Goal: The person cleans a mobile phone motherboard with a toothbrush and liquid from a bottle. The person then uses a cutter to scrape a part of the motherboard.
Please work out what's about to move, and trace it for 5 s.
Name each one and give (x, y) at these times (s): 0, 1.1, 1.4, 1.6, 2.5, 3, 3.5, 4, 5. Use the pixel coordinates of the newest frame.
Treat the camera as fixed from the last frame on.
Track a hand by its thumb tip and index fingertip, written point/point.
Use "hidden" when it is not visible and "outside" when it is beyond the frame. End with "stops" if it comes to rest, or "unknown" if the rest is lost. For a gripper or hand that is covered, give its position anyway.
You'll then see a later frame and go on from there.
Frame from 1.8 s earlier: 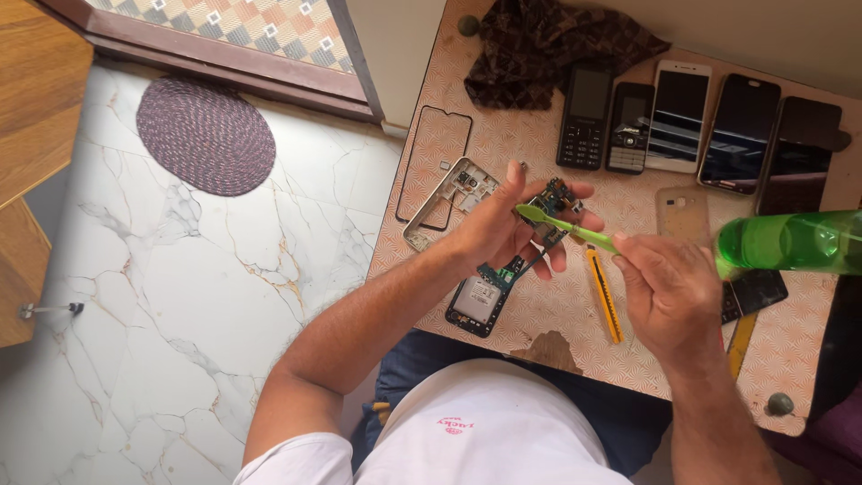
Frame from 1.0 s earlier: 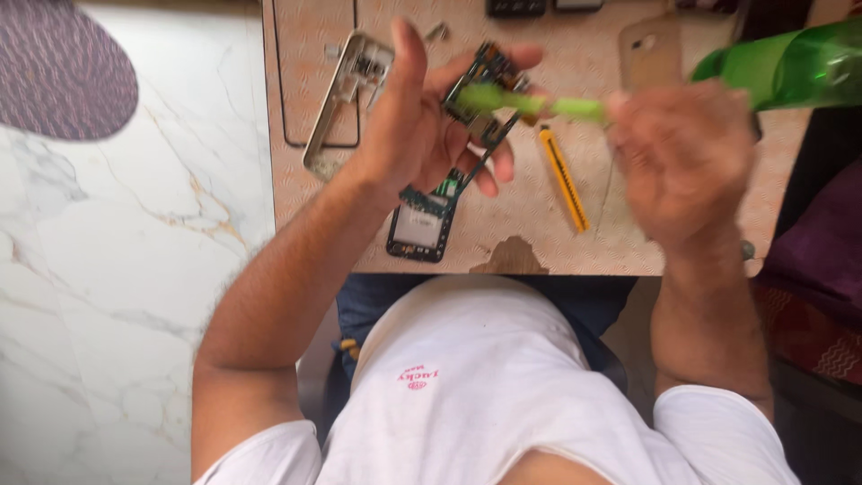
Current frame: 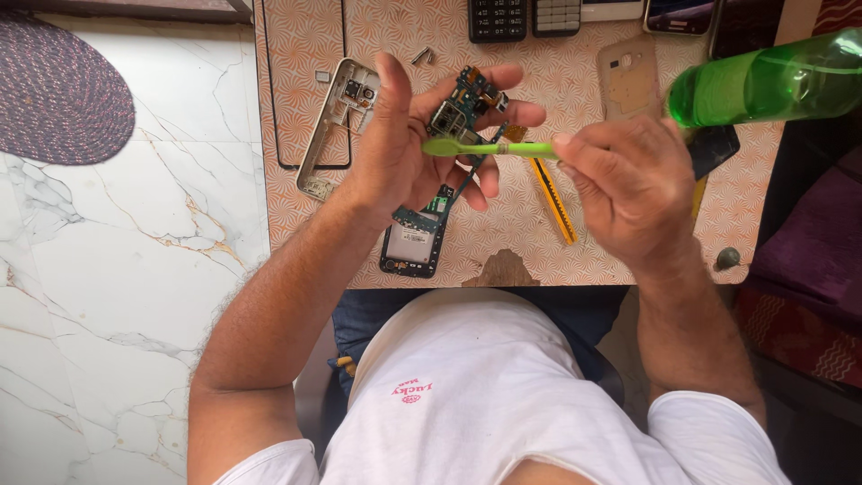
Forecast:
green toothbrush: (532, 150) (666, 109) (660, 109) (653, 116) (624, 135) (611, 125) (599, 118) (593, 121) (576, 111)
phone motherboard: (461, 131) (458, 146) (457, 141) (454, 147) (459, 147) stops
left hand: (372, 55)/(508, 71) (326, 56)/(523, 101) (323, 55)/(523, 105) (320, 61)/(522, 108) (337, 71)/(527, 104) (342, 64)/(526, 105) (361, 76)/(531, 103) (398, 98)/(527, 87) (464, 179)/(528, 95)
right hand: (560, 157)/(567, 145) (697, 135)/(717, 112) (684, 136)/(707, 112) (674, 139)/(696, 113) (654, 149)/(666, 131) (643, 146)/(652, 123) (624, 141)/(632, 124) (619, 135)/(631, 113) (601, 128)/(605, 108)

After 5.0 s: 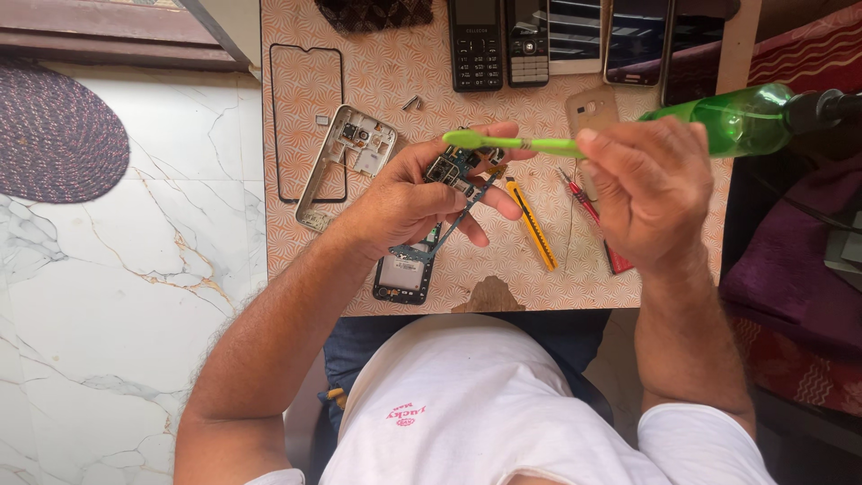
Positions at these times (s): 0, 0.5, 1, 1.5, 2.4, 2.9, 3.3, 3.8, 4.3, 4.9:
green toothbrush: (552, 144) (545, 151) (553, 141) (530, 166) (537, 156) (522, 161) (513, 165) (529, 143) (526, 152) (520, 155)
left hand: (454, 205)/(510, 130) (451, 206)/(499, 107) (450, 210)/(502, 106) (450, 209)/(501, 107) (450, 210)/(499, 105) (374, 125)/(499, 103) (366, 114)/(499, 103) stops
right hand: (576, 158)/(577, 142) (576, 157)/(578, 139) (577, 156)/(578, 141) (566, 167)/(568, 153) (561, 169)/(559, 157) (555, 161)/(554, 149) (550, 161)/(548, 150) (546, 158)/(547, 148) (576, 156)/(567, 143) (555, 147)/(548, 137)

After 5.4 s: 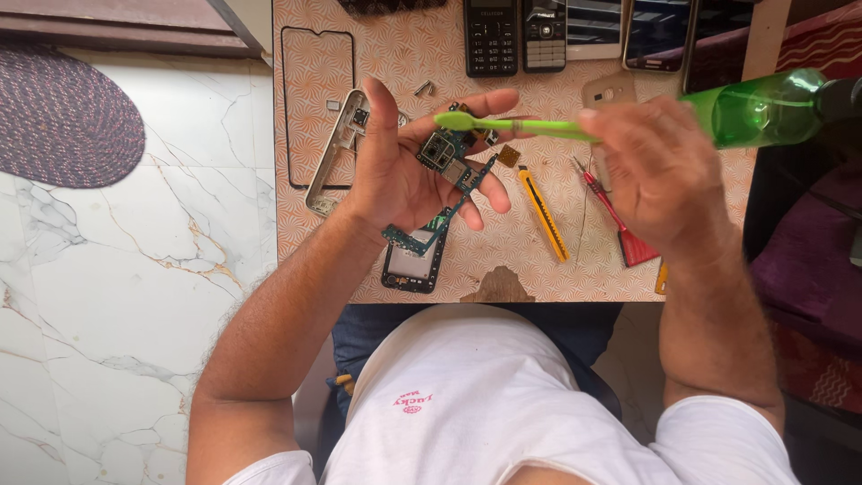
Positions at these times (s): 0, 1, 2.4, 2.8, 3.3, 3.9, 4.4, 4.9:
green toothbrush: (550, 128) (552, 91) (538, 124) (535, 139) (664, 118) (593, 114) (599, 126) (590, 124)
phone motherboard: (451, 154) (457, 152) (465, 168) (465, 172) (442, 145) (480, 151) (480, 164) (482, 169)
left hand: (364, 81)/(506, 95) (378, 76)/(506, 95) (385, 92)/(515, 111) (393, 99)/(517, 114) (428, 123)/(470, 68) (461, 165)/(433, 51) (453, 190)/(479, 102) (458, 195)/(484, 119)
right hand: (588, 144)/(577, 130) (607, 70)/(590, 75) (559, 112)/(566, 103) (559, 122)/(566, 116) (592, 167)/(600, 134) (498, 171)/(506, 180) (503, 179)/(506, 185) (517, 183)/(510, 172)

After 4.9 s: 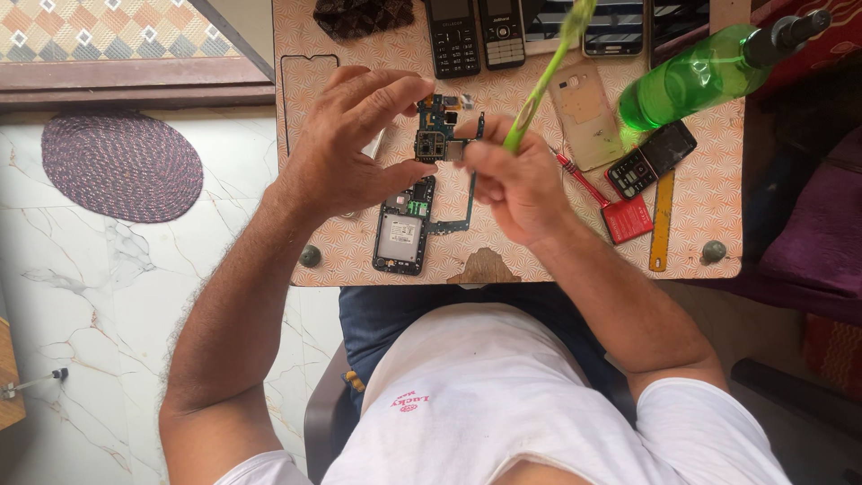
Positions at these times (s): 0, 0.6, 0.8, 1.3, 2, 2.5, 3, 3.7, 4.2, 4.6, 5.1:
green toothbrush: (544, 81) (518, 133) (538, 122) (519, 78) (539, 81) (490, 114) (477, 117) (499, 105) (472, 117) (471, 117) (469, 103)
phone motherboard: (446, 137) (437, 133) (435, 129) (448, 142) (407, 107) (411, 127) (413, 132) (415, 131) (412, 132) (411, 130) (414, 124)
left hand: (429, 167)/(430, 82) (425, 158)/(420, 80) (426, 155)/(417, 69) (438, 171)/(393, 57) (386, 97)/(429, 38) (319, 61)/(460, 79) (322, 64)/(469, 87) (321, 60)/(472, 86) (314, 61)/(468, 87) (312, 59)/(461, 75) (347, 59)/(455, 93)
right hand: (482, 148)/(478, 141) (525, 142)/(530, 108) (539, 128)/(541, 109) (473, 155)/(478, 145) (523, 125)/(507, 111) (508, 119)/(494, 115) (503, 109)/(490, 108) (512, 105)/(501, 104) (505, 101)/(486, 103) (508, 100)/(488, 103) (487, 92)/(472, 97)

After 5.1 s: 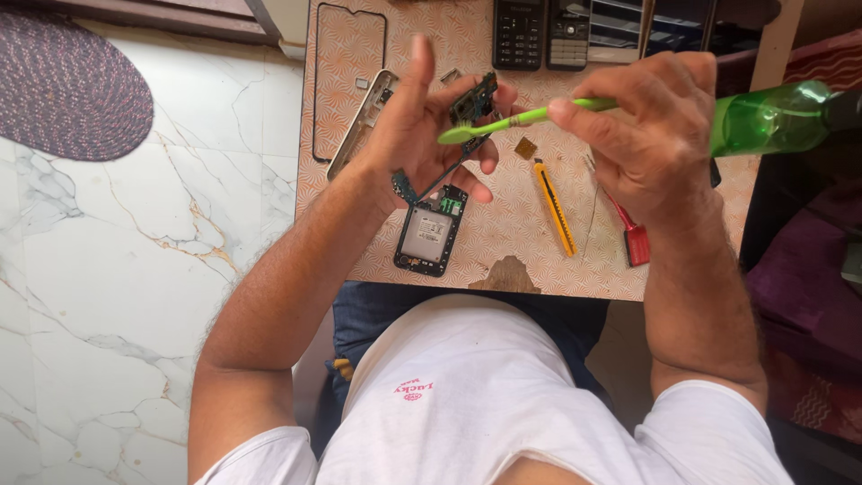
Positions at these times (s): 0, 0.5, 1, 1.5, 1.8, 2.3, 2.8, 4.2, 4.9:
green toothbrush: (539, 115) (532, 114) (541, 100) (544, 91) (524, 106) (533, 103) (525, 114) (557, 111) (542, 96)
left hand: (417, 36)/(512, 97) (454, 81)/(505, 90) (462, 89)/(495, 97) (463, 85)/(505, 103) (463, 85)/(508, 104) (460, 84)/(506, 104) (458, 79)/(512, 105) (403, 48)/(535, 88) (420, 55)/(522, 72)
right hand: (560, 107)/(546, 110) (562, 105)/(545, 106) (572, 83)/(556, 92) (561, 87)/(545, 93) (559, 92)/(548, 96) (549, 104)/(542, 106) (555, 100)/(545, 103) (570, 109)/(559, 114) (567, 94)/(553, 87)

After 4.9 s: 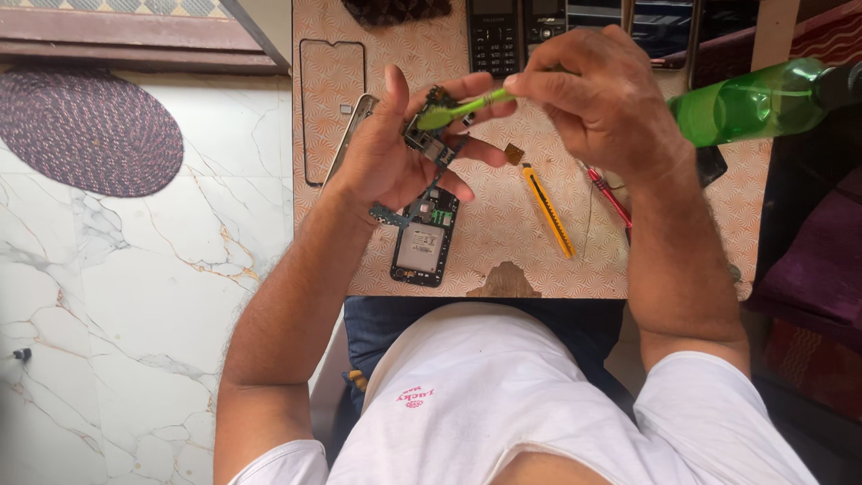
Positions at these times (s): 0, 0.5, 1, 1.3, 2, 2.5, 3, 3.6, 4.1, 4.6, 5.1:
green toothbrush: (506, 94) (531, 80) (540, 55) (524, 73) (546, 60) (569, 41) (562, 52) (638, 26) (628, 42) (600, 54) (602, 46)
phone motherboard: (434, 133) (458, 71) (461, 75) (472, 81) (475, 87) (473, 90) (475, 91) (471, 85) (479, 89) stops
left hand: (380, 68)/(489, 75) outside outside/(524, 14) outside/(532, 18) (394, 1)/(538, 36) (417, 12)/(536, 29) (414, 6)/(539, 27) (409, 7)/(535, 15) (474, 113)/(536, 60) stops
right hand: (532, 90)/(513, 84) (547, 86)/(539, 66) (555, 56)/(527, 52) (552, 52)/(527, 46) (565, 58)/(542, 49) (576, 48)/(557, 37) (582, 46)/(564, 34) (639, 28)/(632, 17) (638, 48)/(648, 33) (607, 58)/(604, 54) (609, 53)/(602, 46)

